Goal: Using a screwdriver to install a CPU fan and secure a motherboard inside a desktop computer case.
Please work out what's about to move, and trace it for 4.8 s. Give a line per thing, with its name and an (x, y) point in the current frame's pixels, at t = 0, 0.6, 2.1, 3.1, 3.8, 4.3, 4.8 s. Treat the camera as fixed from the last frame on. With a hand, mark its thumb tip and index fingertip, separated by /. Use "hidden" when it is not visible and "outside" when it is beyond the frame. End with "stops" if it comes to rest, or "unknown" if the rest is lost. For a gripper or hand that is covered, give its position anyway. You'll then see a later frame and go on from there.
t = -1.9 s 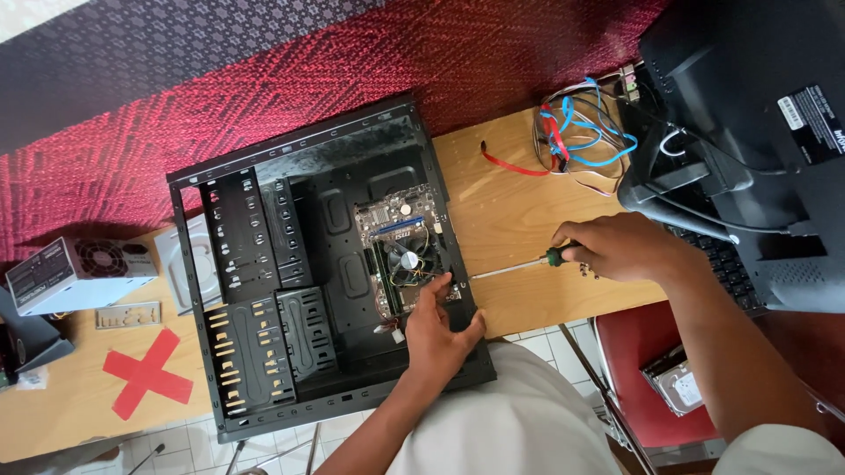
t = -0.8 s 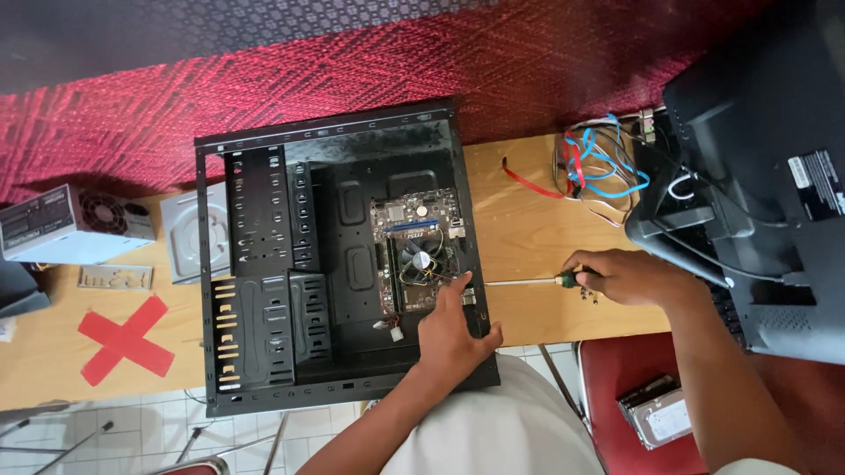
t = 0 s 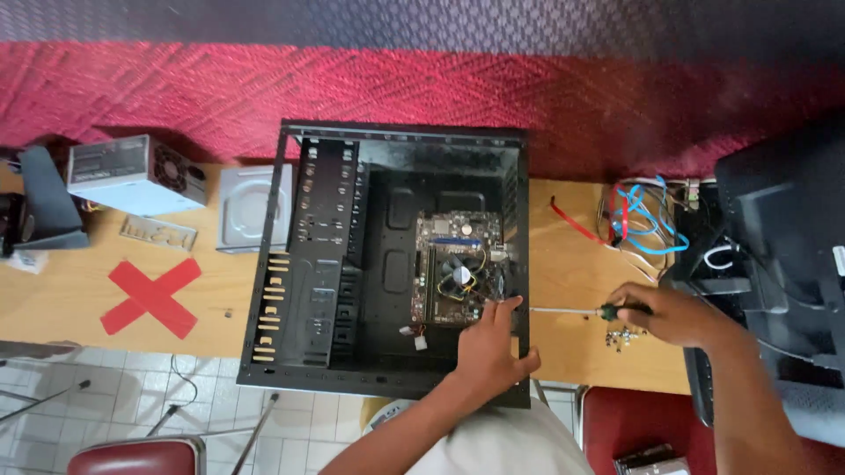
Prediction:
left hand: (536, 348)/(517, 299) (536, 351)/(498, 308) stops
right hand: (620, 315)/(610, 308) (624, 334)/(610, 295) (615, 322)/(613, 301) (621, 342)/(617, 310) (622, 350)/(618, 317) (625, 340)/(623, 317) (625, 350)/(623, 317)

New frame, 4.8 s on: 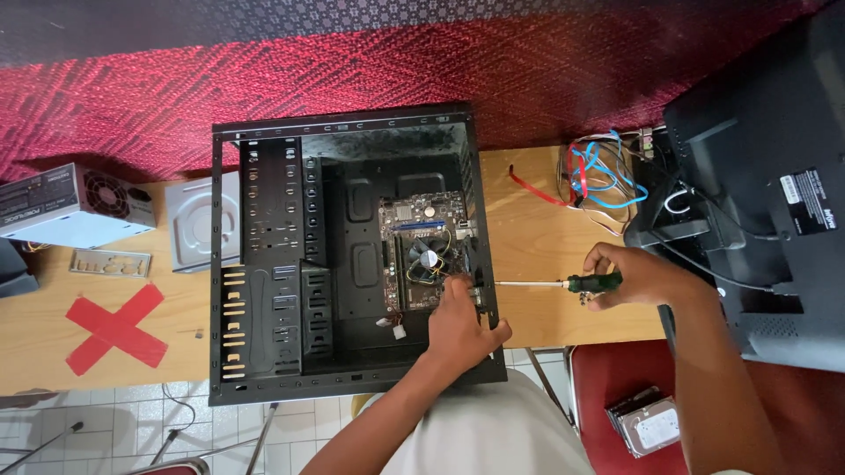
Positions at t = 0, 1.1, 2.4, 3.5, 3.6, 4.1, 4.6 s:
green-handled screwdriver: (561, 284) (605, 255) (512, 279) (599, 278) (593, 276) (594, 270) (532, 297)
left hand: (505, 323)/(471, 289) (477, 286)/(473, 280) (478, 287)/(473, 230) (470, 292)/(472, 231) (470, 292)/(470, 231) (473, 290)/(464, 226) (474, 343)/(479, 312)
right hand: (591, 311)/(587, 278) (637, 272)/(636, 256) (518, 311)/(530, 297) (578, 297)/(597, 299) (577, 297)/(597, 299) (578, 288)/(591, 292) (489, 335)/(517, 326)

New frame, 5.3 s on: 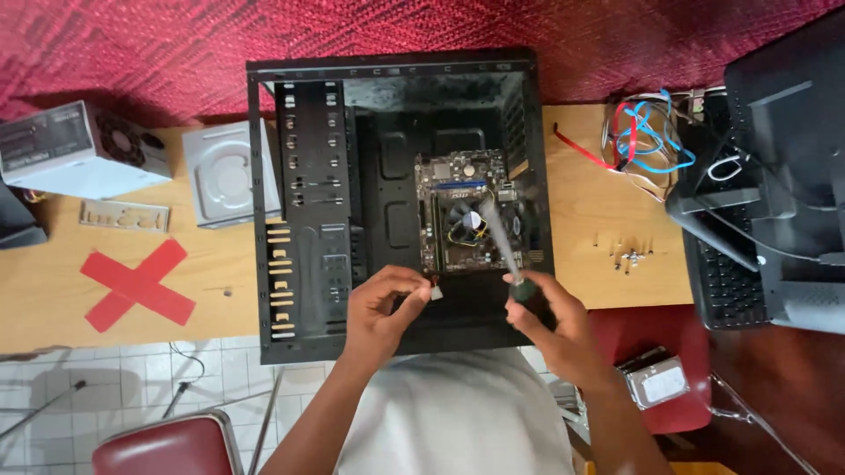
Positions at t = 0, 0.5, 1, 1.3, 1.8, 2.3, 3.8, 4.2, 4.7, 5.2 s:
green-handled screwdriver: (514, 270) (533, 286) (542, 296) (540, 309) (543, 335) (527, 327) (660, 241) (646, 235) (659, 226) (677, 256)
grey power supply with cables: (82, 152) (82, 152) (82, 152) (82, 152) (82, 152) (82, 152) (82, 152) (88, 166) (103, 260) (196, 262)
small metal screw: hidden (455, 264) (461, 279) (459, 296) (473, 332) (481, 280) (733, 164) (723, 146) (750, 135) (740, 180)
left hand: (426, 291)/(429, 294) (458, 270)/(455, 265) (469, 292)/(458, 277) (468, 310)/(458, 297) (480, 345)/(474, 332) (498, 292)/(510, 274) (62, 172)/(23, 161) (72, 202)/(35, 112) (48, 285)/(74, 208) (175, 295)/(186, 233)
right hand: (512, 307)/(505, 279) (548, 305)/(536, 275) (566, 312)/(553, 281) (564, 324)/(550, 298) (568, 342)/(548, 331) (554, 333)/(516, 341) (654, 263)/(620, 247) (643, 256)/(614, 240) (652, 253)/(623, 227) (673, 282)/(643, 256)

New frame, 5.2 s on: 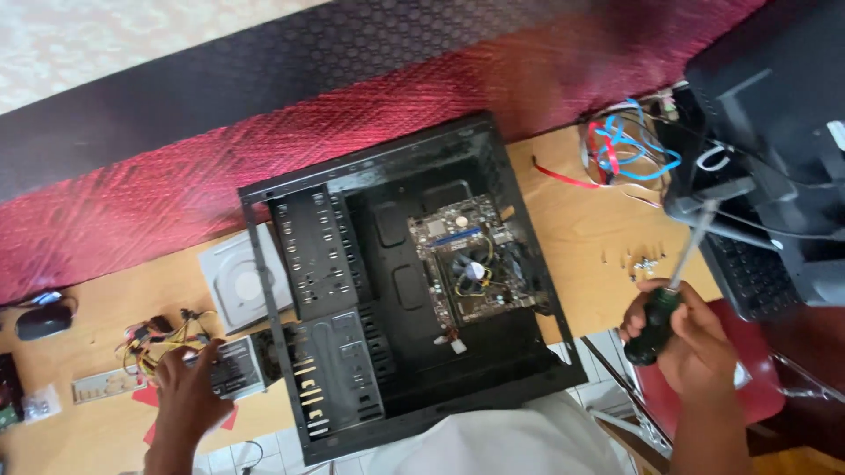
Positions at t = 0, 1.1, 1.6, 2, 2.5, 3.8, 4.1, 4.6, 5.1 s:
green-handled screwdriver: (673, 285) (659, 301) (617, 250) (608, 238) (596, 238) (579, 226) (583, 231) stops
small metal screw: (712, 203) (594, 276) (555, 242) hidden hidden hidden hidden hidden hidden
left hand: (222, 407)/(221, 347) (525, 248)/(517, 236) (583, 197)/(604, 187) (533, 242)/(530, 239) (522, 236)/(529, 242) (579, 281)/(553, 259) (577, 277)/(549, 264) (576, 276)/(528, 251) (570, 278)/(513, 251)
right hand: (676, 314)/(642, 290) (678, 309)/(657, 296) (631, 257)/(622, 246) (621, 243)/(614, 231) (605, 244)/(602, 239) (606, 231)/(590, 219) (605, 239)/(589, 221) (610, 236)/(596, 212) (612, 244)/(594, 211)

